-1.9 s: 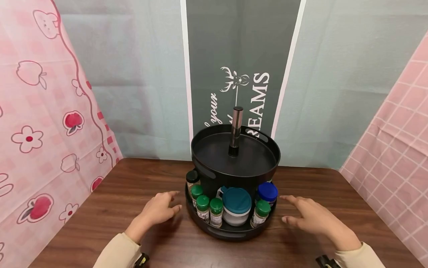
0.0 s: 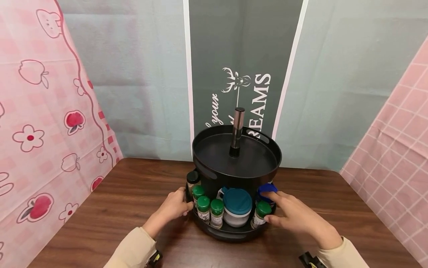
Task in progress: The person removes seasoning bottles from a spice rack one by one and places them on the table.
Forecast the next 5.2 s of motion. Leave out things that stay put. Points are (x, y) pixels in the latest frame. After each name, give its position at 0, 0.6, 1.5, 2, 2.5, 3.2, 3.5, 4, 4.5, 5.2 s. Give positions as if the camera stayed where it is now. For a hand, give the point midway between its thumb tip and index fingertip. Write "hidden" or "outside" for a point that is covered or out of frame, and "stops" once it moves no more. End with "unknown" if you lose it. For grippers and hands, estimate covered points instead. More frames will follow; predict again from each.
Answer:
green-capped spice bottle: (261, 214) (259, 215) (261, 213) (264, 206) (266, 205) (280, 202) (286, 200) (294, 200) (304, 203) (305, 204)
right hand: (267, 209) (263, 213) (264, 210) (266, 201) (268, 199) (284, 196) (290, 194) (297, 193) (308, 198) (310, 199)

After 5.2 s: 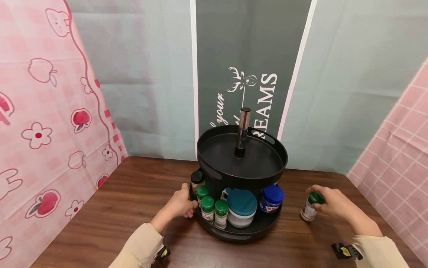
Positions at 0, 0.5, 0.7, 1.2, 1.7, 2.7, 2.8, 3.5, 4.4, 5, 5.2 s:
right hand: (317, 202) (318, 202) (317, 202) (318, 200) (308, 196) (282, 196) (279, 196) (273, 199) stops

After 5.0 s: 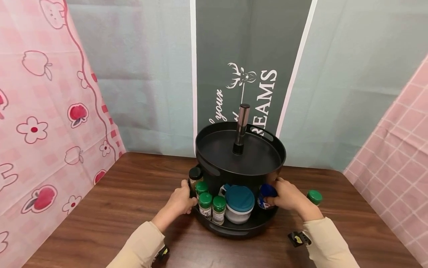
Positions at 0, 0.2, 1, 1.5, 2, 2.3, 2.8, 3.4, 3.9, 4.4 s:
blue-lidded jar: (267, 197) (266, 196) (268, 194) (272, 191) (276, 191) (279, 190) (289, 197) (303, 211) (321, 218) (332, 219)
right hand: (272, 196) (272, 195) (272, 191) (277, 187) (279, 185) (284, 188) (294, 196) (306, 211) (325, 219) (337, 218)

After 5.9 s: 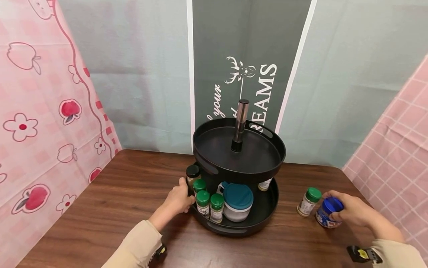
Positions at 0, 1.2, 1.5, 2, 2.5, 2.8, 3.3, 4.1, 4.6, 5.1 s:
green-capped spice bottle with yellowish contents: (265, 184) (265, 184) (265, 184) (265, 184) (265, 184) (265, 184) (264, 184) (265, 184) (268, 181) (274, 177)
right hand: (334, 210) (318, 194) (311, 190) (296, 185) (286, 179) (281, 176) (276, 179) (275, 175) (283, 177) (284, 172)

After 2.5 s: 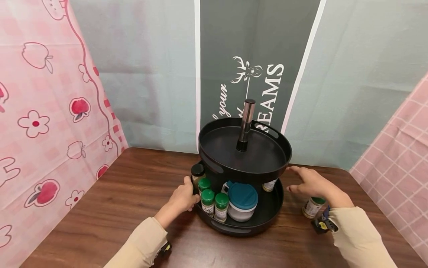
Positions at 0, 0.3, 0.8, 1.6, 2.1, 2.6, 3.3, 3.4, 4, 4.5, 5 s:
green-capped spice bottle with yellowish contents: (270, 185) (270, 185) (270, 185) (270, 185) (273, 182) (279, 178) (294, 174) (296, 174) (303, 180) (304, 188) (302, 192)
right hand: (292, 180) (287, 177) (281, 180) (280, 176) (289, 177) (290, 173) (300, 169) (302, 170) (308, 175) (308, 182) (307, 187)

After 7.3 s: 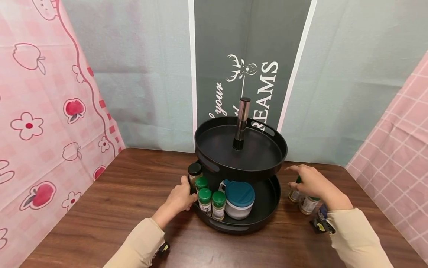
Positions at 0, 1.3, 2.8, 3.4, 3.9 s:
right hand: (293, 179) (281, 187) (283, 190) stops

